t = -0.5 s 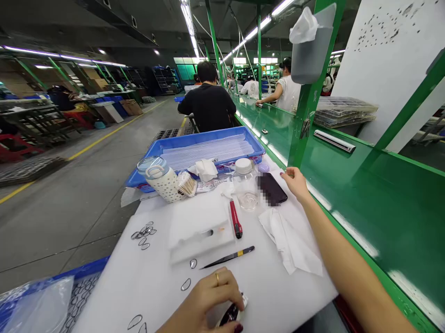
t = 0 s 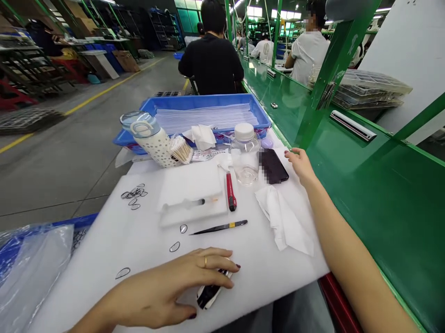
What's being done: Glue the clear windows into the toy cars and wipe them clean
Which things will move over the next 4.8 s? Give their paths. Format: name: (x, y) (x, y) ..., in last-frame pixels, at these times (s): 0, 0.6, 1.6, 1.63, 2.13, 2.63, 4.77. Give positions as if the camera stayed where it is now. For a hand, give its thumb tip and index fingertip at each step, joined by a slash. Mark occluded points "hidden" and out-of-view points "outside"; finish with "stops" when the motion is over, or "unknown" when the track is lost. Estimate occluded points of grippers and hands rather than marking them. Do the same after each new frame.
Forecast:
black and white toy car: (213, 289) (233, 275) (230, 278) (229, 277) (229, 277) (228, 277) hidden
clear glue syringe: (188, 204) (183, 209) (294, 151) (294, 152) (283, 160) (295, 152) (314, 150)
left hand: (181, 300)/(233, 290) (220, 298)/(242, 273) (222, 292)/(241, 263) stops
right hand: (284, 153)/(289, 150) (191, 212)/(196, 207) (275, 159)/(277, 164) (279, 162)/(279, 165) (278, 165)/(274, 157) (285, 153)/(287, 155) (297, 141)/(297, 154)

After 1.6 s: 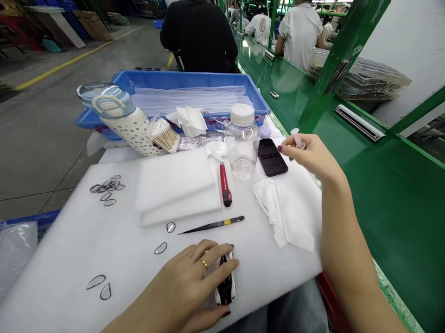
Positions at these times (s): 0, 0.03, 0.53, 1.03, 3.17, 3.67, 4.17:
black and white toy car: (225, 277) (225, 277) (225, 277) (224, 277) hidden hidden (230, 269)
clear glue syringe: (298, 142) (297, 143) (281, 151) (295, 143) (315, 141) (308, 143) (315, 137)
clear bottle with white cap: (242, 142) (242, 142) (242, 142) (242, 142) hidden hidden (240, 128)
right hand: (277, 151)/(278, 156) (280, 153)/(280, 157) (277, 156)/(272, 148) (286, 144)/(286, 146) (299, 131)/(299, 145) (286, 141)/(293, 144) (292, 131)/(298, 146)

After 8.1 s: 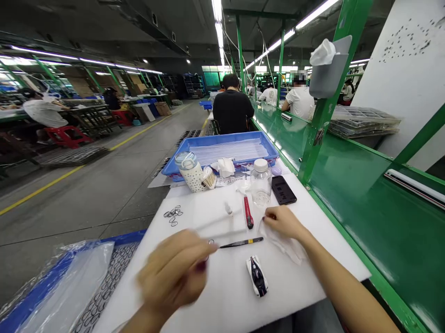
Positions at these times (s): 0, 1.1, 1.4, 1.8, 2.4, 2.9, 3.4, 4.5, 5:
white tissue sheet: (284, 240) (243, 263) (300, 206) (297, 212) (297, 215) (285, 176) (299, 196) (303, 194) (302, 192)
left hand: (206, 244)/(215, 247) (240, 236)/(238, 245) (240, 240)/(241, 248) (252, 272)/(255, 271) (251, 265)/(253, 267) (247, 257)/(249, 257) (247, 257)/(249, 261) (198, 230)/(195, 238) unknown
right hand: (267, 221)/(271, 225) (249, 226)/(257, 236) (299, 183)/(303, 195) (299, 186)/(305, 198) (297, 186)/(302, 192) (282, 176)/(286, 181) (290, 178)/(291, 184) (297, 180)/(301, 182) (298, 179)/(301, 180)

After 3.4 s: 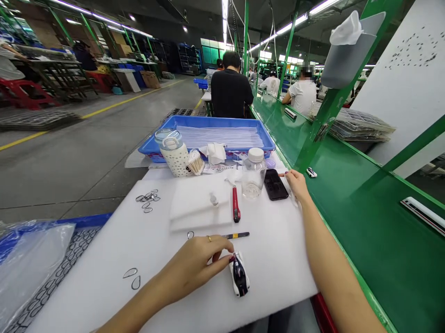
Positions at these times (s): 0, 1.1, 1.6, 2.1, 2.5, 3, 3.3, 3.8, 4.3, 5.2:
white tissue sheet: (292, 192) (296, 190) (295, 188) (293, 188) (293, 188) (297, 190) (298, 188) (297, 191) (297, 191) (311, 196)
small black-rimmed clear window: (136, 282) (136, 282) (136, 282) (136, 282) (136, 282) (136, 282) (136, 282) (150, 286) (164, 291) (216, 277)
left hand: (231, 254)/(233, 257) (176, 221)/(172, 228) unknown
right hand: (285, 172)/(285, 179) (291, 175)/(295, 178) (293, 174)/(295, 176) (291, 175)/(293, 177) (291, 174)/(294, 177) (303, 170)/(305, 171) (308, 171)/(311, 172) (307, 170)/(310, 173) (298, 174)/(302, 176) (302, 183)/(303, 183)

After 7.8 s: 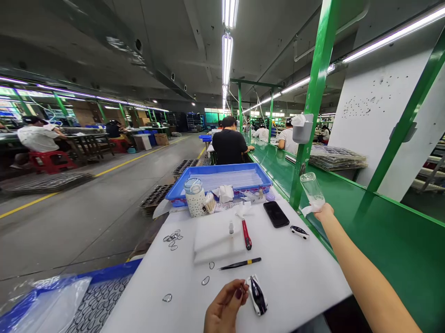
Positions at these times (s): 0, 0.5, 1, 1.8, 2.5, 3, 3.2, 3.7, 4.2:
white tissue sheet: (311, 208) (297, 203) (257, 190) (261, 258) (229, 274) (236, 277) (246, 251) (232, 282) (281, 218)
clear bottle with white cap: (311, 190) (287, 188) (256, 204) stops
small black-rimmed clear window: (244, 285) (243, 285) (242, 286) (234, 282) (227, 285) (230, 281) (227, 281) (226, 283) (233, 283)
right hand: (312, 193)/(312, 194) (299, 184)/(296, 187) (256, 192)/(257, 187) (247, 249)/(252, 257) (235, 274)/(232, 277) (242, 276)/(240, 280) (249, 254)/(243, 256) (239, 285)/(236, 291) (271, 214)/(274, 217)

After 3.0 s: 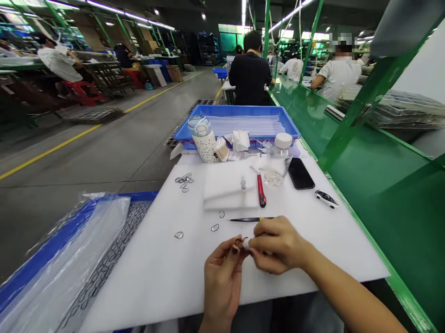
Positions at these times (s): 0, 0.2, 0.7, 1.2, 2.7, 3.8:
white tissue sheet: (247, 244) (262, 220) (242, 247) (314, 184) (282, 238) (279, 236)
small black-rimmed clear window: (240, 242) (237, 243) (235, 245) (244, 246) (270, 254) (265, 253)
left hand: (242, 246)/(236, 239) (239, 245)/(236, 239) (239, 245)/(237, 239) (243, 245)/(240, 240) (268, 261)/(272, 253) (265, 259)/(264, 244)
right hand: (255, 246)/(252, 249) (266, 224)/(258, 226) (250, 253)/(246, 257) (302, 177)/(303, 181) (280, 260)/(276, 247) (273, 255)/(276, 246)

